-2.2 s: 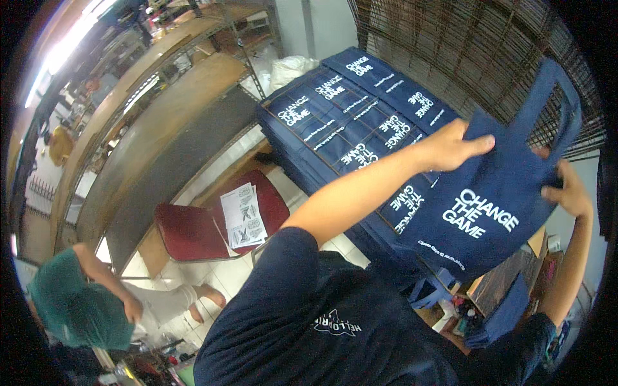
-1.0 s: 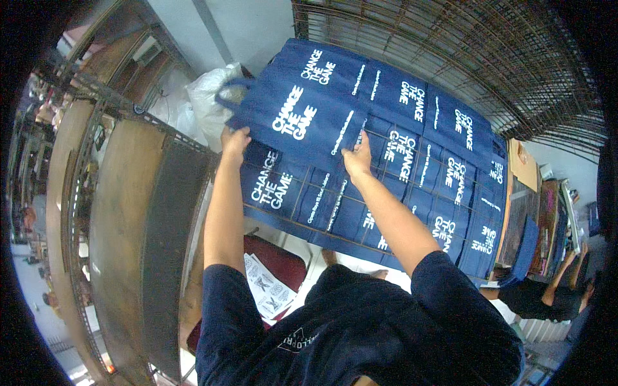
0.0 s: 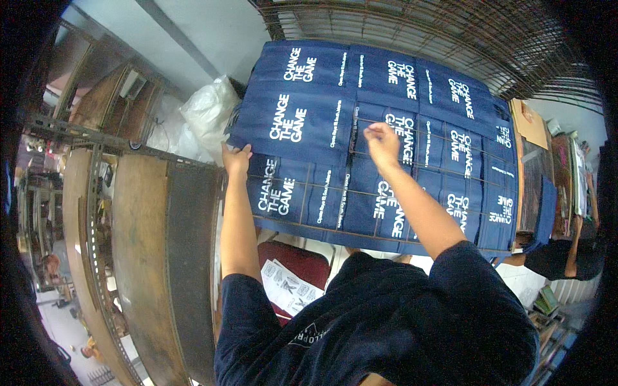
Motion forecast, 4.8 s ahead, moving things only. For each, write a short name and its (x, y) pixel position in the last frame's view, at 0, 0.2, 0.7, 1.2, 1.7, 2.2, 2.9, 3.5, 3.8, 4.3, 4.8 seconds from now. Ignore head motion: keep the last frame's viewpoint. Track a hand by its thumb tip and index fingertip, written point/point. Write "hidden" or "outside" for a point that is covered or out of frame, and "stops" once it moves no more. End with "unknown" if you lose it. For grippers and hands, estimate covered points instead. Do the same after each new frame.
navy printed tote bag: hidden hidden hidden hidden hidden (583, 206) (551, 206) (515, 256) (461, 180) (400, 138) (399, 137)
left hand: (249, 146)/(222, 142) (253, 147)/(225, 141) (223, 185)/(212, 188) (319, 274)/(311, 271) (349, 267)/(346, 263) (346, 282)/(340, 279) (426, 270)/(416, 261) (456, 274)/(462, 251) (397, 199)/(391, 166) (345, 156)/(337, 141) (342, 157)/(335, 146)
right hand: (365, 131)/(370, 129) (412, 138)/(414, 136) (507, 195)/(507, 195) (528, 244)/(529, 244) (518, 248)/(516, 247) (548, 241)/(539, 232) (554, 217)/(552, 212) (558, 252)/(562, 217) (517, 178)/(514, 153) (444, 159)/(450, 152) (453, 157)/(453, 161)

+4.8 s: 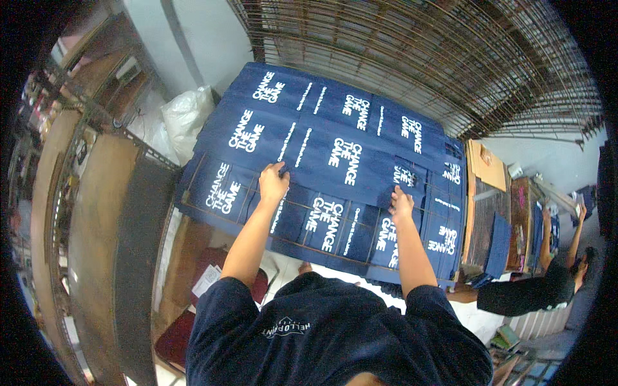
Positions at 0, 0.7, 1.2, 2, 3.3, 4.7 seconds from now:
navy printed tote bag: hidden hidden hidden hidden (539, 237) (420, 181)
left hand: (286, 173)/(282, 163) (278, 175)/(268, 162) (213, 251)/(199, 251) (302, 284)/(296, 277) (285, 311)/(281, 310) (382, 201)/(378, 183)
right hand: (395, 186)/(397, 191) (426, 197)/(431, 203) (472, 297)/(472, 302) (440, 290)/(444, 291) (507, 268)/(496, 262) (472, 214)/(473, 202)

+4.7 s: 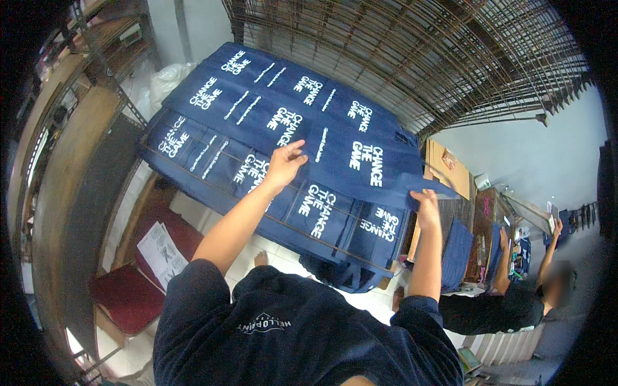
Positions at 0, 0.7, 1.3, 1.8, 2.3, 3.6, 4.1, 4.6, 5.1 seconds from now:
navy printed tote bag: (361, 160) (340, 158) stops
navy printed tote bag: hidden hidden hidden hidden hidden hidden (506, 248) (462, 240) (472, 255)
left hand: (306, 161)/(306, 144) (293, 155)/(291, 150) (262, 160)/(258, 148) (218, 246)/(214, 236) (252, 265)/(247, 260) (260, 273)/(264, 267) (250, 278)/(248, 275) (250, 274)/(246, 271) (427, 222)/(428, 181)
right hand: (412, 194)/(415, 183) (376, 195)/(385, 197) (410, 230)/(414, 233) (359, 311)/(359, 311) (390, 291)/(393, 291) (414, 292)/(412, 289) (465, 278)/(451, 273) (458, 261)/(456, 260) (504, 255)/(493, 240)

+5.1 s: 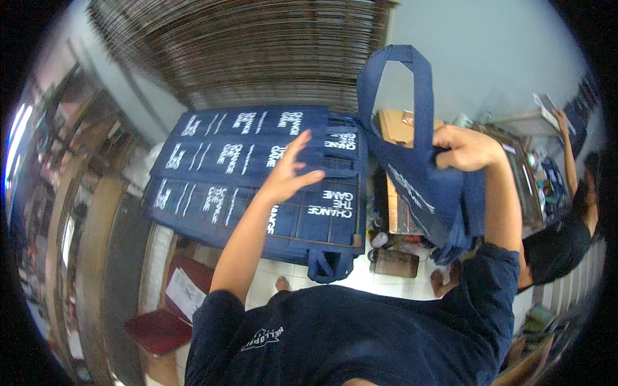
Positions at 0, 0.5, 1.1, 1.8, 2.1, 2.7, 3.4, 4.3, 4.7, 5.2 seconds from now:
navy printed tote bag: (421, 191) (297, 181) (137, 159) (155, 195) (157, 194) stops
left hand: (318, 175)/(307, 139) (244, 114)/(256, 116) (105, 159)/(110, 156) (147, 218)/(143, 217) (148, 217)/(144, 216) (148, 218)/(145, 215) (203, 238)/(204, 234) (242, 281)/(240, 279) (238, 290)/(236, 288) (235, 289)/(234, 289)
right hand: (443, 166)/(416, 155) (394, 159)/(399, 153) (182, 182)/(194, 168) (189, 210)/(197, 196) (195, 210)/(202, 195) (213, 197)/(226, 186) (333, 216)/(351, 216) (428, 258)/(433, 259) (439, 240)/(442, 241) (468, 231)/(456, 230)

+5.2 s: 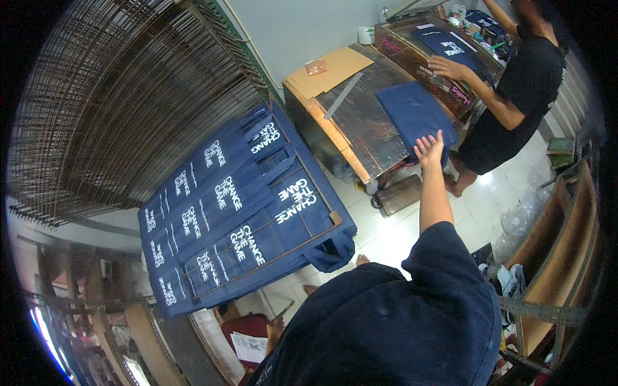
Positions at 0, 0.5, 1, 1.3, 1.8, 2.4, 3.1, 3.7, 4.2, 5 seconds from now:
navy printed tote bag: (449, 46) (398, 100) (334, 101) (227, 215) (180, 274) (197, 273) stops
left hand: (281, 317)/(281, 317) (281, 325)/(278, 327) (270, 257)/(314, 247) (212, 291)/(227, 272) (191, 301)/(184, 295) (200, 298)/(193, 294) (200, 299)/(193, 295) (197, 303)/(187, 300) (245, 330)/(244, 330) (302, 313)/(299, 309)
right hand: (440, 130)/(429, 136) (427, 128)/(413, 129) (333, 80)/(329, 71) (183, 214)/(176, 180) (225, 262)/(221, 233) (248, 261)/(252, 238) (259, 244)/(268, 239) (267, 244)/(286, 234) (366, 245)/(375, 236) (386, 258)/(389, 248)

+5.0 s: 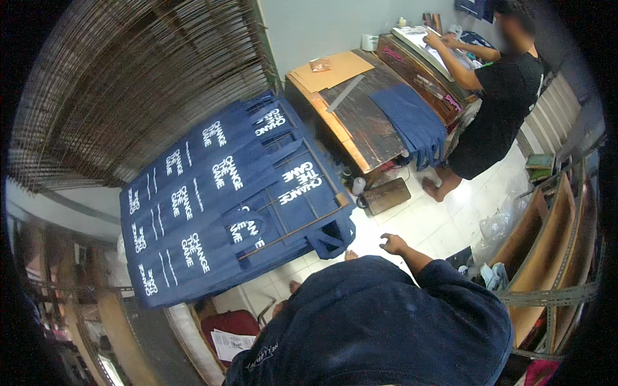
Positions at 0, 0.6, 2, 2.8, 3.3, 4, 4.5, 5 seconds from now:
navy printed tote bag: hidden hidden (407, 113) (254, 231) (250, 228) (247, 225) stops
left hand: (291, 305)/(287, 301) (305, 288)/(298, 283) (308, 284)/(302, 281) (234, 279)/(236, 253) (230, 263)/(223, 257) (228, 264)/(222, 258) (227, 265)/(220, 258) (221, 268)/(208, 260)
right hand: (380, 247)/(383, 238) (398, 224)/(401, 227) (411, 122)/(409, 123) (331, 188)/(312, 150) (311, 223)/(314, 214) (311, 220)/(319, 210) (311, 217)/(320, 209) (312, 223)/(328, 213)

